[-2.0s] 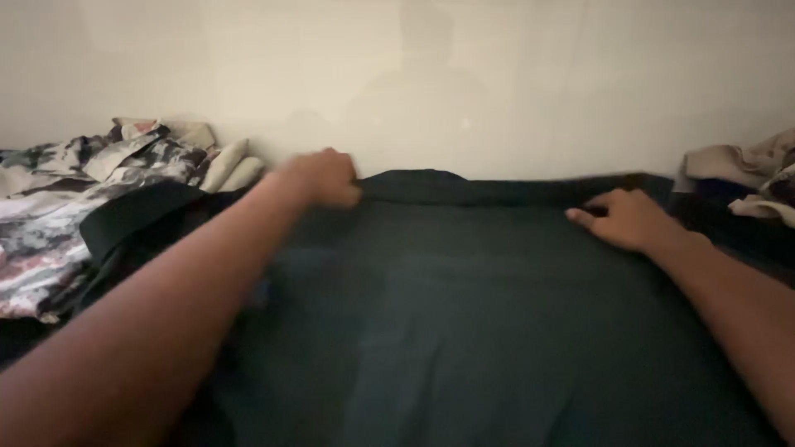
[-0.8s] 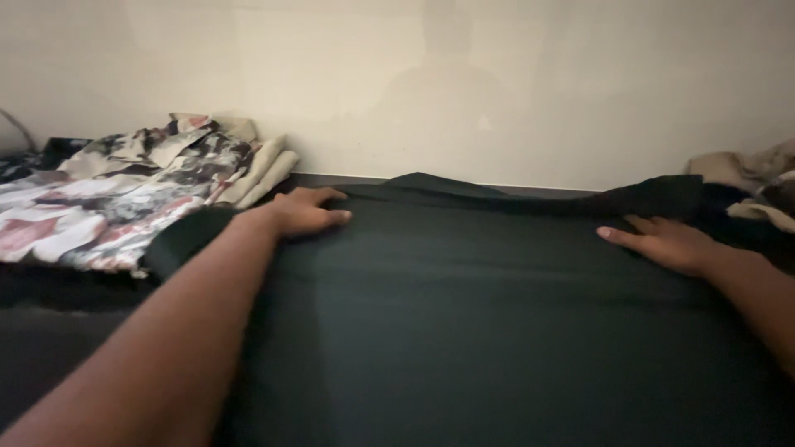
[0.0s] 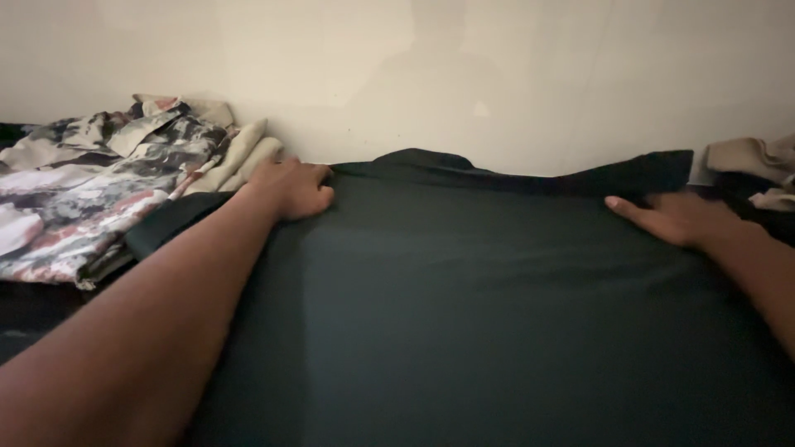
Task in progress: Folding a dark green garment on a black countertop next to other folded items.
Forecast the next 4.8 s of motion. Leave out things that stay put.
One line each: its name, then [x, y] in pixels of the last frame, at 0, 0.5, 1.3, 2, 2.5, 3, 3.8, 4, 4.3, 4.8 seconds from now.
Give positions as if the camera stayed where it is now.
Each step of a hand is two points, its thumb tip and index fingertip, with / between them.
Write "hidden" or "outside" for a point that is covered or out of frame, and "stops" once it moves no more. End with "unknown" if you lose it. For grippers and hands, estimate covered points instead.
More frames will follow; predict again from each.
dark green shirt: [478, 298] [474, 290] [462, 288] [462, 284] [466, 283] [455, 275] [474, 270] [474, 268] [473, 267] [466, 265]
left hand: [328, 190]/[327, 175] [377, 195]/[363, 174] [382, 222]/[350, 227] [323, 223]/[314, 200] [331, 220]/[319, 199] [325, 220]/[320, 218] [402, 283]/[389, 248] [402, 281]/[388, 247] [397, 277]/[385, 242] [410, 293]/[397, 276]
right hand: [616, 199]/[655, 225] [580, 198]/[607, 194] [561, 201]/[605, 211] [562, 203]/[603, 198] [563, 199]/[600, 211] [401, 320]/[438, 259] [611, 280]/[633, 266] [686, 294]/[708, 274] [674, 287]/[702, 252] [439, 318]/[464, 272]

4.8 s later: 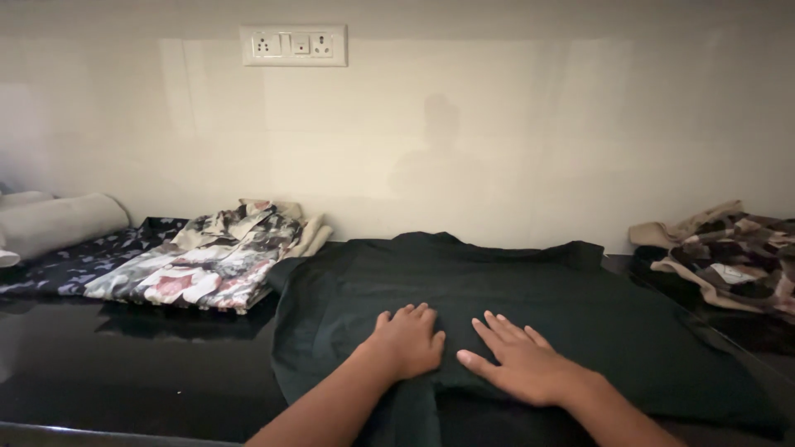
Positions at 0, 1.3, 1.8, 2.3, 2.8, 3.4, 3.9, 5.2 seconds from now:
dark green shirt: [484, 317] [455, 320] [447, 320] [452, 318] [453, 312] [462, 311] [473, 311] [476, 311]
left hand: [442, 338]/[429, 327] [367, 352]/[377, 340] [369, 357]/[380, 343] [352, 318]/[364, 351] [361, 355]/[352, 364] [363, 348]/[347, 359] [472, 375]/[417, 349] [429, 377]/[424, 336]
right hand: [466, 358]/[483, 324] [345, 409]/[370, 402] [332, 415]/[349, 386] [384, 363]/[380, 365] [485, 314]/[485, 322] [636, 333]/[627, 336] [593, 313]/[605, 331] [618, 325]/[608, 321]

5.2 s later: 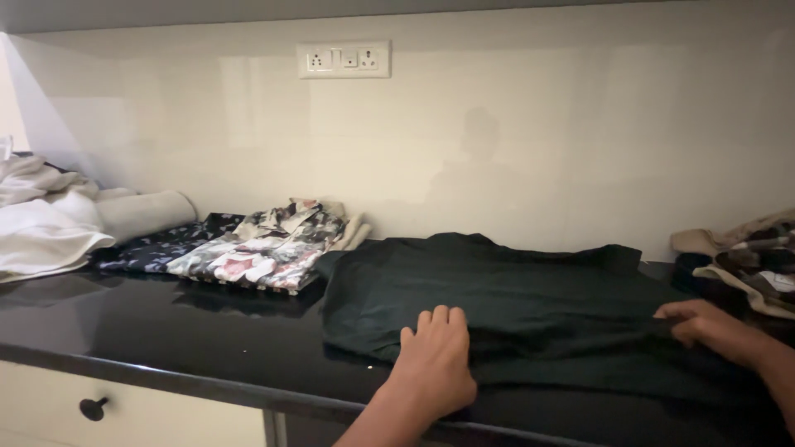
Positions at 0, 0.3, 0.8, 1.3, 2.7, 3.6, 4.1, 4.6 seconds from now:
dark green shirt: [509, 313] [513, 316] [509, 309] [497, 317] [489, 319] [490, 319] [497, 305] [494, 297]
left hand: [458, 373]/[453, 332] [442, 382]/[442, 373] [512, 332]/[486, 337] [640, 311]/[636, 306] [672, 378]/[648, 332] [619, 312]/[601, 312] [599, 278]/[588, 269] [622, 297]/[615, 283]
right hand: [667, 336]/[657, 331] [679, 325]/[674, 320] [686, 323]/[701, 340] [675, 314]/[684, 313] [679, 334]/[672, 313] [674, 326]/[680, 323] [654, 331]/[642, 320] [636, 316]/[636, 301]

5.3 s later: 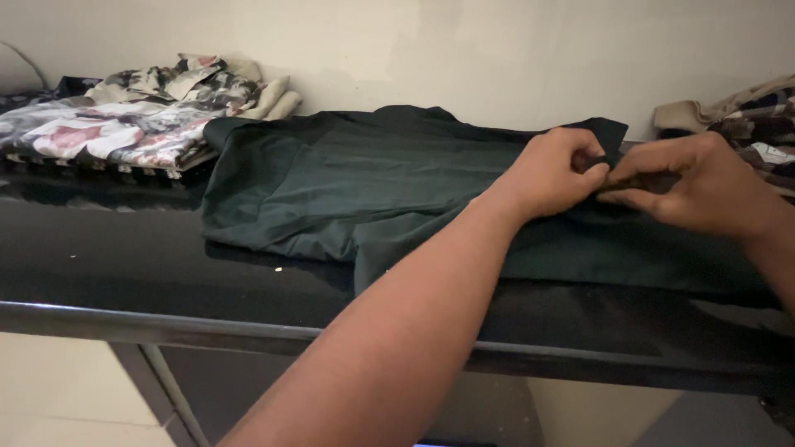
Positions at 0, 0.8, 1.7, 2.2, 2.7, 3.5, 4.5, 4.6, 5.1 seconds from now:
left hand: [604, 170]/[599, 157] [595, 189]/[588, 184] [595, 204]/[580, 198] [594, 206]/[582, 203] [592, 206]/[583, 193] [588, 195]/[580, 190] [581, 191]/[559, 203] [584, 191]/[560, 202] [577, 191]/[569, 198]
right hand: [617, 206]/[612, 189] [613, 204]/[611, 186] [612, 207]/[617, 190] [616, 209]/[599, 173] [612, 210]/[607, 191] [606, 212]/[607, 201] [599, 209]/[601, 192] [601, 208]/[602, 191] [595, 209]/[593, 196]

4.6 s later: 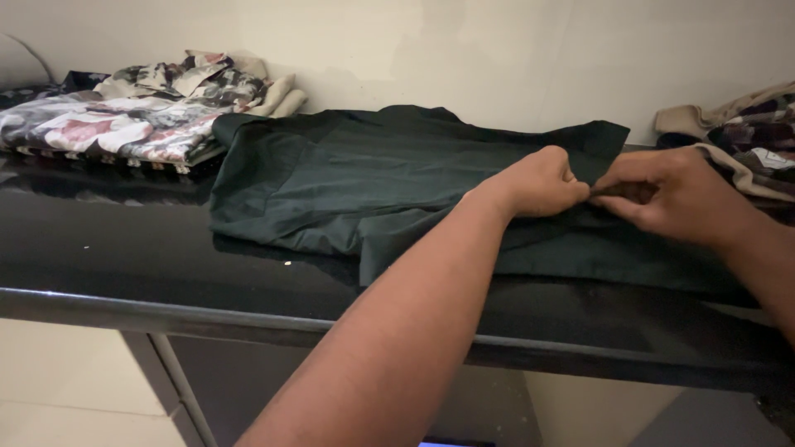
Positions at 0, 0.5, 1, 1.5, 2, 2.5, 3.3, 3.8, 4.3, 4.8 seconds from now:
left hand: [584, 192]/[560, 203] [577, 192]/[569, 199] [589, 201]/[573, 201] [599, 200]/[582, 194] [596, 187]/[586, 179] [581, 169]/[570, 170] [588, 183]/[581, 180] [584, 190]/[581, 189] [596, 195]/[583, 189] [594, 200]/[583, 195]
right hand: [600, 209]/[601, 192] [594, 210]/[592, 197] [598, 212]/[598, 193] [603, 208]/[604, 190] [615, 199]/[626, 183] [623, 196]/[620, 177] [622, 195]/[608, 182] [621, 200]/[602, 183] [623, 194]/[601, 157] [615, 200]/[611, 182]

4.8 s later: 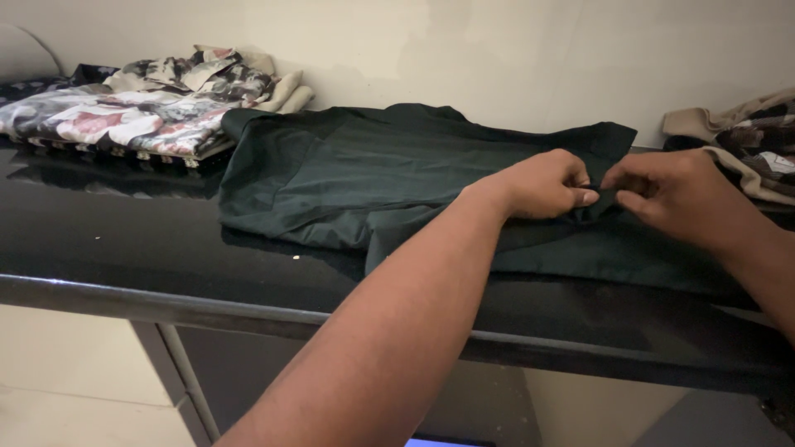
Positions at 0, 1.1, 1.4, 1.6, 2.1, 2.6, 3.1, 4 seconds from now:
left hand: [596, 201]/[585, 195] [587, 197]/[583, 193] [589, 198]/[587, 189] [594, 198]/[592, 185] [596, 187]/[594, 185] [612, 185]/[606, 176] [630, 174]/[617, 167] [611, 181]/[621, 142]
right hand: [616, 201]/[613, 183] [612, 209]/[605, 191] [607, 211]/[607, 194] [611, 209]/[607, 195] [611, 208]/[599, 192] [622, 195]/[624, 191] [629, 196]/[628, 182] [632, 187]/[635, 168]

